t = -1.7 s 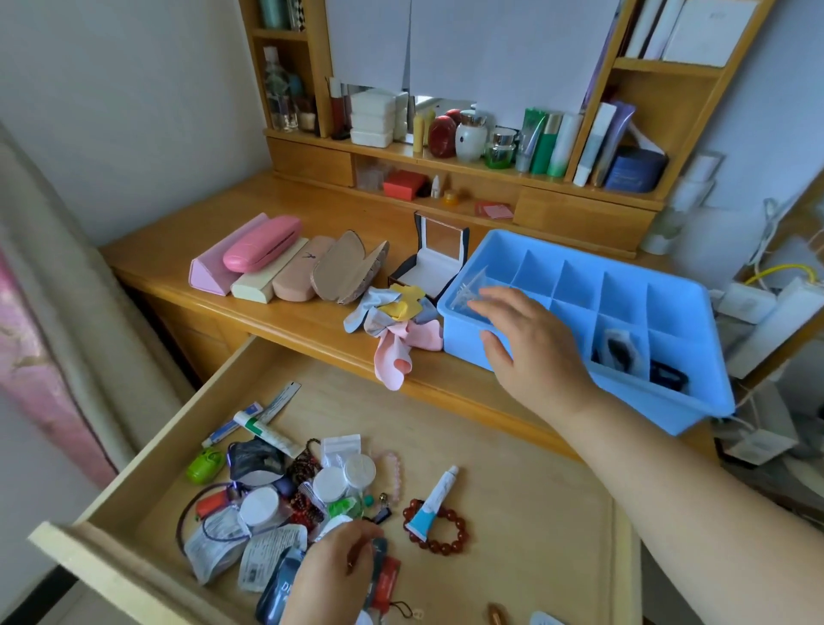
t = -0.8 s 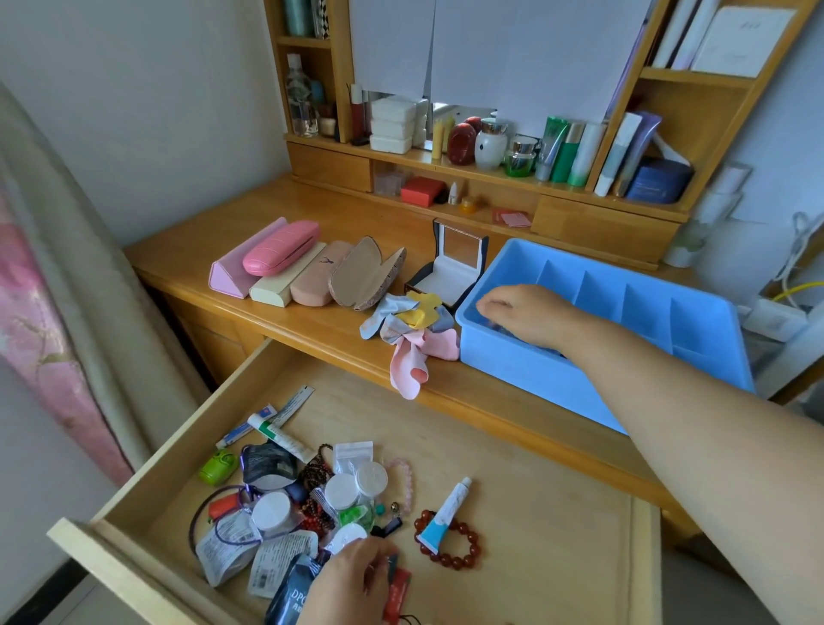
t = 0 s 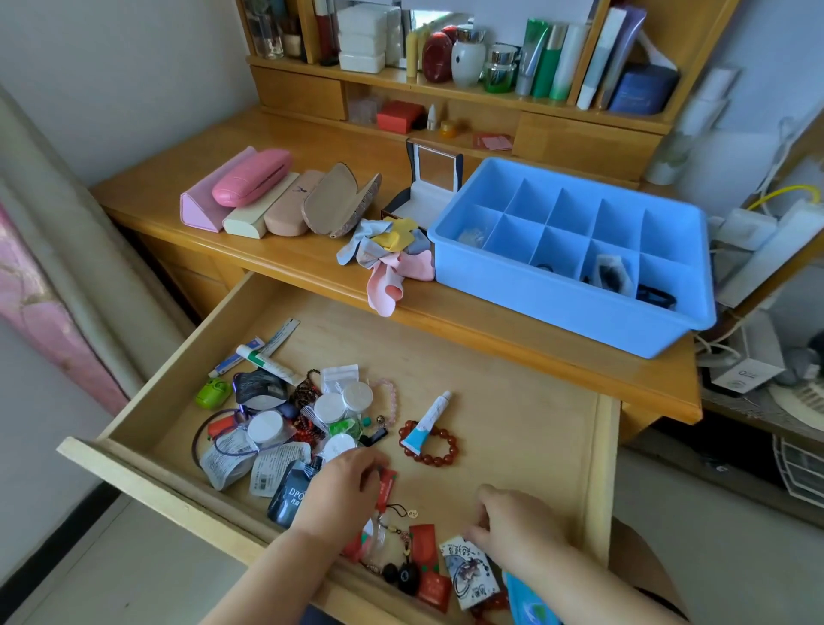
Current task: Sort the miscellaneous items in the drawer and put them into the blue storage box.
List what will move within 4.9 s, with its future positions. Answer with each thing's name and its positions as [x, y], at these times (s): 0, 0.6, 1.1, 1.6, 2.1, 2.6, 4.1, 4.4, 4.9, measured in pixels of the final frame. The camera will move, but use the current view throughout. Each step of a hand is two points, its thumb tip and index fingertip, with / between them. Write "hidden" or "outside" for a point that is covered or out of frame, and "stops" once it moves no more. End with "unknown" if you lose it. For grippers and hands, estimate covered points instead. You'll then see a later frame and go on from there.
small brown hair clip: [483, 518] [481, 541] [520, 442] [668, 268] hidden hidden hidden hidden hidden
white illustrated packet: [469, 571] [469, 571] [469, 571] [434, 479] [428, 475] [490, 439] stops
turquoise wipes pack: [530, 603] [530, 603] [530, 603] [530, 603] [530, 603] [508, 507] [554, 468] stops
dark spouted pouch with barcode: hidden hidden [358, 470] [358, 470] [358, 470] [358, 470] [358, 470] [353, 470] [394, 527]
left hand: [372, 466]/[390, 458] [374, 468]/[391, 459] [431, 508]/[444, 490] [435, 495]/[425, 462] [418, 478]/[418, 450] [390, 499]/[400, 498] [277, 448]/[295, 419] [282, 450]/[295, 421] [312, 444]/[313, 397]
right hand: [460, 527]/[480, 523] [481, 569]/[485, 551] [523, 444]/[525, 430] [678, 267]/[666, 259] [532, 454]/[529, 441] [501, 514]/[519, 505] [408, 570]/[397, 537] [361, 510]/[347, 469] [399, 480]/[417, 496]

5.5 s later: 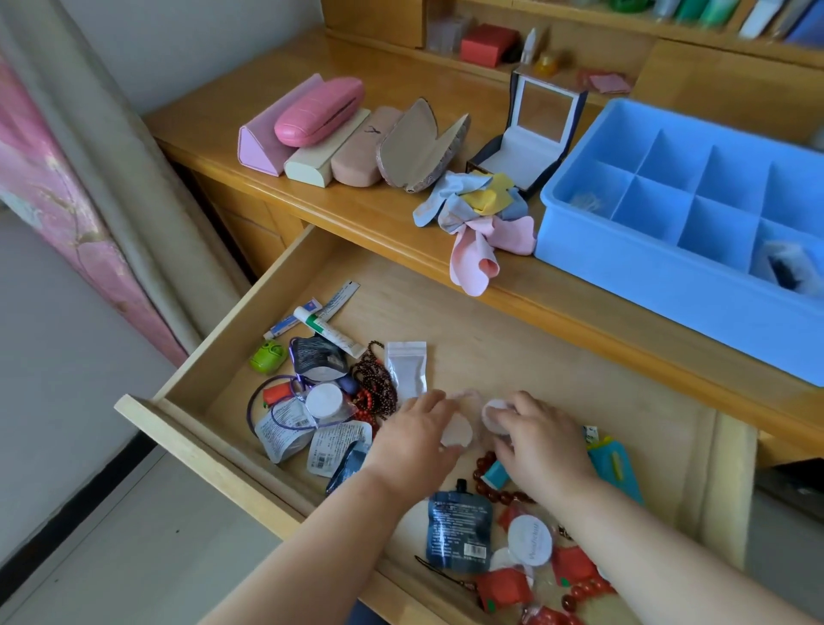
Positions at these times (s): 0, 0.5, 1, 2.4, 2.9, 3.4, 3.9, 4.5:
wrapped round white pad: [455, 430] [439, 406] [540, 423] [690, 169] hidden hidden hidden hidden
wrapped round white pad: [497, 415] [540, 408] [557, 421] [690, 169] hidden hidden hidden hidden
wrapped round white pad: [529, 540] [529, 540] [529, 540] [529, 540] [529, 540] [529, 540] [544, 593] [542, 560]
wrapped round white pad: [506, 563] [506, 563] [506, 563] [506, 563] [506, 563] [506, 563] [506, 563] [510, 582]
wrapped round white pad: [324, 401] [324, 401] [324, 401] [324, 401] [324, 401] [324, 401] [333, 405] [440, 457]
left hand: [458, 436]/[457, 399] [443, 409]/[451, 403] [551, 428]/[528, 371] [549, 425]/[561, 420] [455, 431]/[460, 421] [402, 421]/[415, 416] [353, 422]/[330, 382] [446, 446]/[454, 453]
right hand: [498, 447]/[491, 428] [537, 411]/[529, 385] [556, 422]/[550, 396] [702, 126]/[689, 128] [631, 226]/[627, 230] [627, 327]/[622, 340] [538, 589]/[519, 538] [538, 564]/[530, 557]

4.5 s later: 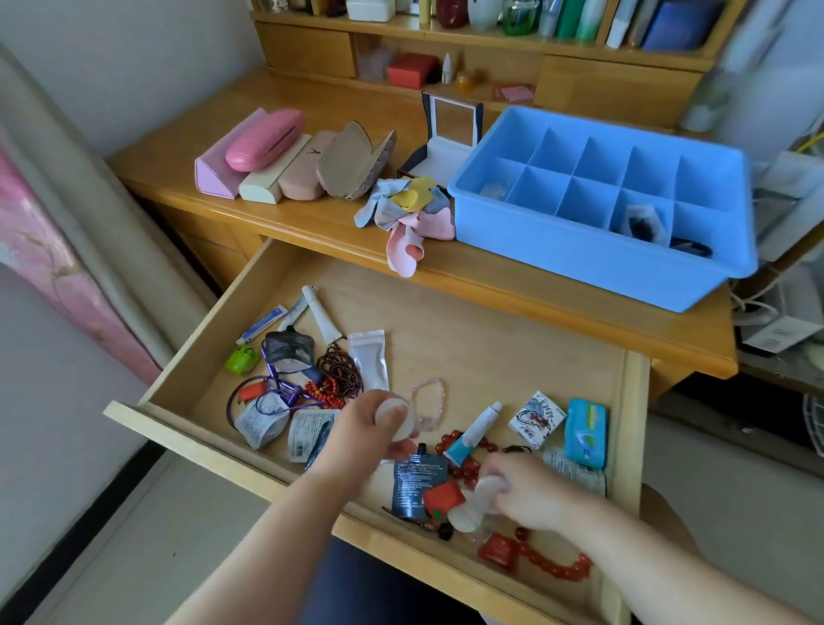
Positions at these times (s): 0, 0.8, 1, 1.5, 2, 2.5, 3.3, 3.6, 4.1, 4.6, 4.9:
wrapped round white pad: [491, 492] [514, 436] [505, 415] [530, 310] [551, 155] [531, 213] hidden hidden hidden hidden hidden
wrapped round white pad: [466, 515] [491, 431] [479, 409] [460, 318] [445, 206] [478, 225] [527, 207] [532, 212] [532, 212] [532, 212] hidden
wrapped round white pad: [395, 417] [419, 434] [444, 424] [443, 326] [434, 209] [460, 249] [452, 293] [464, 276] [552, 171] [530, 156] [528, 205]
left hand: [398, 406]/[406, 411] [421, 424]/[431, 427] [435, 404]/[456, 405] [460, 313]/[452, 313] [448, 200]/[444, 190] [476, 216]/[475, 239] [433, 298]/[452, 274] [456, 279]/[448, 266] [468, 268]/[466, 254] [441, 320]/[447, 307] [436, 328]/[449, 317]
right hand: [487, 495]/[479, 490] [503, 438]/[503, 423] [490, 421]/[484, 407] [530, 316]/[516, 304] [562, 152]/[562, 151] [516, 177]/[533, 180] [537, 190]/[531, 189] [526, 183]/[530, 180] [560, 174]/[565, 166] [549, 153]/[543, 156] [537, 190]/[540, 197]

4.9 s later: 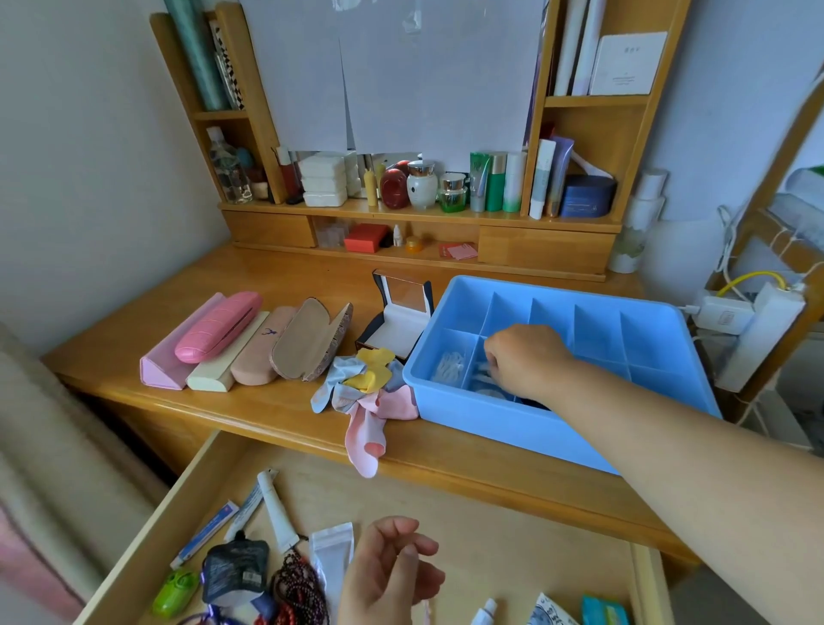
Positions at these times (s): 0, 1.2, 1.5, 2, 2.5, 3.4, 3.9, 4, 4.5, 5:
white illustrated packet: [551, 612] [551, 612] [551, 612] [551, 612] outside [496, 357] [499, 363] stops
white and blue tube: [484, 613] [484, 613] [484, 613] [484, 613] [484, 613] [484, 613] [484, 613] [484, 613] [497, 594] [515, 611]
left hand: [407, 547]/[420, 533] [402, 574]/[416, 560] [380, 583]/[396, 567] outside outside outside outside outside outside outside
right hand: [494, 360]/[498, 367] [473, 397]/[482, 389] [491, 385]/[499, 401] [492, 566]/[499, 573] outside/[523, 609] [513, 352]/[513, 351] [471, 436]/[470, 443] [467, 573]/[461, 579] outside outside

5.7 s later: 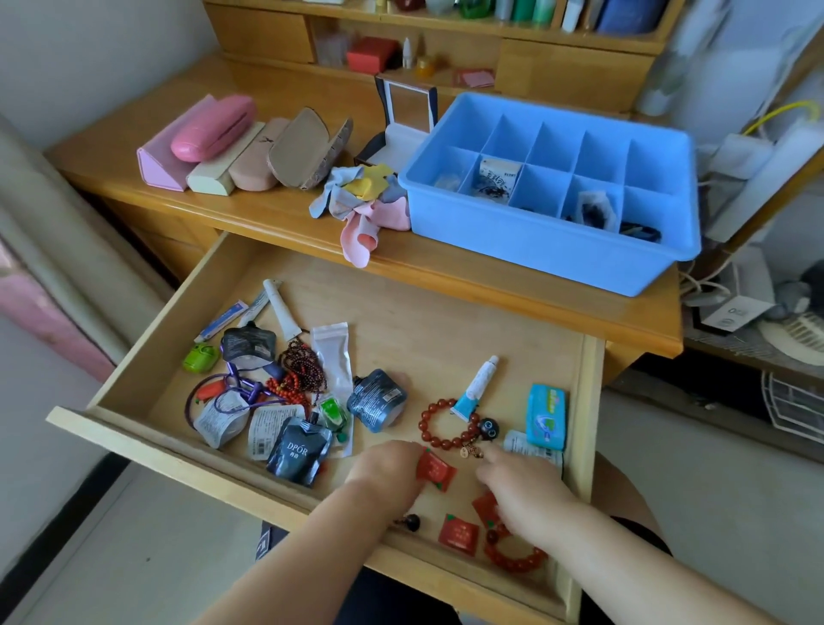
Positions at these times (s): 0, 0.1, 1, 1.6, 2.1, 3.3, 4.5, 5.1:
dark DPOR spouted pouch: [299, 451] [299, 451] [299, 451] [308, 449] [317, 448] [343, 393] [371, 363] [371, 363]
small red sachet: [487, 506] [487, 511] [440, 441] [409, 395] hidden [352, 415] [346, 424] [393, 405]
small red sachet: [458, 533] [458, 533] [447, 527] [410, 395] hidden hidden [347, 424] [396, 409]
small red sachet: [211, 389] [211, 389] [211, 389] [211, 389] [211, 389] [211, 389] [211, 389] [228, 349]
dark bead necklace: [301, 365] [301, 365] [301, 365] [301, 365] [358, 361] [412, 338] stops
small red bead string: [285, 387] [285, 387] [285, 387] [310, 385] [355, 397] [336, 367] stops
long translucent packet: [333, 374] [333, 374] [333, 374] [333, 374] [385, 386] [473, 359] stops
left hand: [416, 471]/[417, 466] [395, 449]/[411, 449] [391, 412]/[395, 438] [314, 438]/[342, 381] [285, 435]/[295, 386] [229, 405]/[237, 405] [271, 413]/[266, 413] [208, 361]/[226, 339]
right hand: [511, 490]/[490, 488] [508, 494]/[487, 490] [455, 526]/[448, 512] [396, 402]/[385, 402] [395, 390]/[369, 350] [341, 420]/[326, 389] [341, 433]/[320, 430] [373, 383]/[378, 412]

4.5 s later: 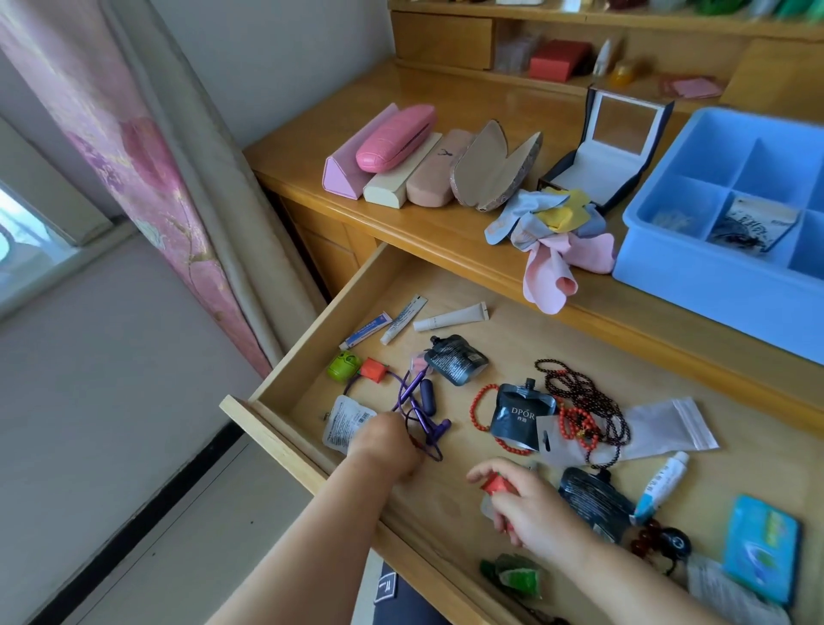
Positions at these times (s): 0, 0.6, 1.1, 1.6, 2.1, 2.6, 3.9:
small red sachet: [498, 487] [565, 487] [586, 462] [669, 440] [745, 440] outside [767, 213]
small red sachet: [498, 487] [568, 492] [589, 468] hidden hidden hidden hidden
small red sachet: [372, 370] [380, 368] [470, 398] [594, 392] [802, 382] [775, 147] [749, 208]
left hand: [406, 442]/[401, 440] [353, 373]/[370, 352] [453, 379]/[468, 403] [710, 441]/[715, 426] [694, 376]/[722, 374] [738, 137]/[734, 160] [693, 165]/[683, 211]
right hand: [489, 495]/[467, 486] [539, 450]/[542, 487] [581, 405]/[543, 419] [695, 406]/[652, 393] [774, 377]/[707, 384] outside [778, 213]/[798, 211]

